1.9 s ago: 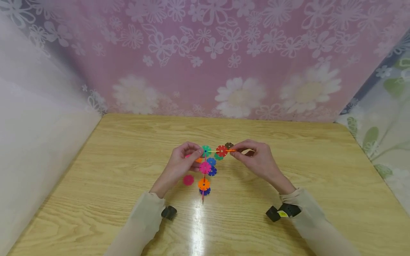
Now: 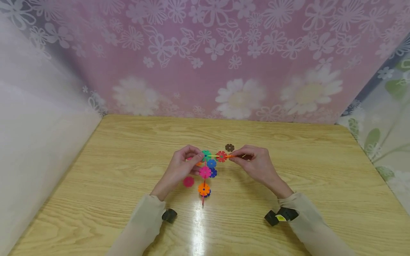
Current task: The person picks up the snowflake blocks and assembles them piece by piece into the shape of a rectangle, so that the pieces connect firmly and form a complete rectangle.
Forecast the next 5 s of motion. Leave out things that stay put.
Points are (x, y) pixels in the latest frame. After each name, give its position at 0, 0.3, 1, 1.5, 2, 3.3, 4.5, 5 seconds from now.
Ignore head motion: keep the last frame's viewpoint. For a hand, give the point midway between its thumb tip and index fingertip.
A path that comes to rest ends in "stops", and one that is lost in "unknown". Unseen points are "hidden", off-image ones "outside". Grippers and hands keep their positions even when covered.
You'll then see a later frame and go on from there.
multicolored snowflake block chain: (206, 168) (205, 169) (205, 169) (205, 168) (202, 166) (187, 165) (193, 165) (197, 166)
green snowflake block: (219, 159) (219, 159) (219, 159) (219, 159) (219, 159) (219, 157) (227, 149) (227, 152)
left hand: (209, 155) (209, 155) (210, 156) (209, 155) (205, 152) (190, 152) (195, 153) (199, 153)
right hand: (236, 157) (236, 158) (235, 158) (234, 158) (235, 156) (226, 158) (234, 148) (231, 152)

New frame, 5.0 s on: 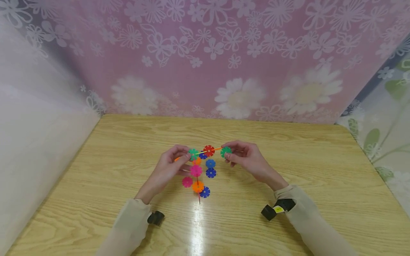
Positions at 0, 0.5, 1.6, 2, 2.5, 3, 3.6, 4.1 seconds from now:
multicolored snowflake block chain: (196, 166) (199, 169) (194, 176) stops
green snowflake block: (226, 152) (226, 152) (224, 156) (226, 158) (225, 158) (224, 159) stops
left hand: (198, 153) (203, 154) (215, 159) (215, 156) (215, 158) stops

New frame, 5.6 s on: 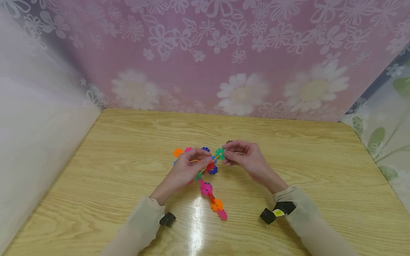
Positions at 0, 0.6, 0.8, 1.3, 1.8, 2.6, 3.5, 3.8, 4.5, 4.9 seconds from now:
multicolored snowflake block chain: (202, 181) (197, 190) (196, 191) (197, 194) (197, 196) (203, 191) (198, 182) stops
green snowflake block: (220, 154) (213, 163) (210, 163) (198, 161) (198, 163) (206, 160) (213, 148) (212, 145) (211, 146) (210, 148)
dark blue snowflake block: (213, 170) (213, 170) (213, 170) (213, 170) (218, 168) (224, 165) (224, 153) (223, 150) (220, 150) (218, 152)
left hand: (217, 157) (216, 163) (214, 164) (202, 164) (202, 166) (210, 161) (217, 149) (216, 147) (212, 144) (212, 146)
right hand: (230, 151) (222, 160) (220, 161) (221, 169) (225, 168) (232, 164) (234, 155) (233, 152) (228, 154) (225, 156)

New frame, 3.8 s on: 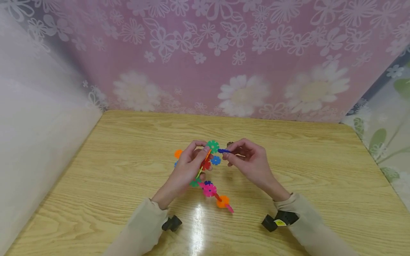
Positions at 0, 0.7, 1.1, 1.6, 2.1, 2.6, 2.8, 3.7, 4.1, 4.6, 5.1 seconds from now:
multicolored snowflake block chain: (199, 183) (197, 182) (196, 182) (193, 181) (193, 183) (191, 185) stops
green snowflake block: (213, 146) (211, 147) (211, 149) (208, 148) (207, 149) (203, 150) (201, 151) (193, 153) stops
dark blue snowflake block: (224, 151) (221, 152) (218, 153) (215, 154) (214, 154) (212, 155) (211, 156) (202, 159) (206, 160) (205, 159) (204, 156)
brown snowflake block: (230, 144) (230, 144) (230, 144) (230, 144) (230, 144) (230, 144) (230, 144) (230, 144) (230, 145) (233, 147) (220, 155)
left hand: (216, 148) (213, 145) (213, 147) (210, 146) (212, 148) (214, 152) (213, 154) (207, 155) (209, 154) (208, 153) (207, 151)
right hand: (234, 153) (229, 156) (226, 157) (223, 157) (224, 159) (221, 159) (222, 159) (243, 148) (237, 145) (238, 148) (229, 155)

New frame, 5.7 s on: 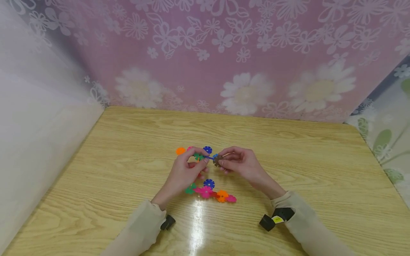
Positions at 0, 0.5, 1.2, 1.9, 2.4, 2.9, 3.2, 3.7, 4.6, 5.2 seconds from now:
multicolored snowflake block chain: (195, 188) (195, 189) (194, 189) (198, 195) stops
green snowflake block: (199, 156) (198, 156) (196, 158) (195, 163) (193, 167) (194, 166) (194, 166) (194, 166) (196, 164) (197, 164)
dark blue snowflake block: (209, 158) (208, 158) (205, 158) (204, 163) (201, 167) (203, 166) stops
brown snowflake block: (218, 161) (217, 159) (214, 159) (212, 163) (209, 167) (211, 166) stops
light blue snowflake block: (216, 156) (216, 156) (216, 156) (216, 156) (216, 156) (216, 156) (217, 158) (221, 158) (224, 164) (224, 164)
left hand: (215, 157) (215, 158) (214, 159) (212, 166) (209, 169) (211, 168) (211, 168) (211, 167) (215, 165) (217, 166)
right hand: (226, 159) (224, 157) (221, 157) (220, 160) (227, 159) (225, 159) (224, 160) (228, 159) (232, 165) (232, 165)

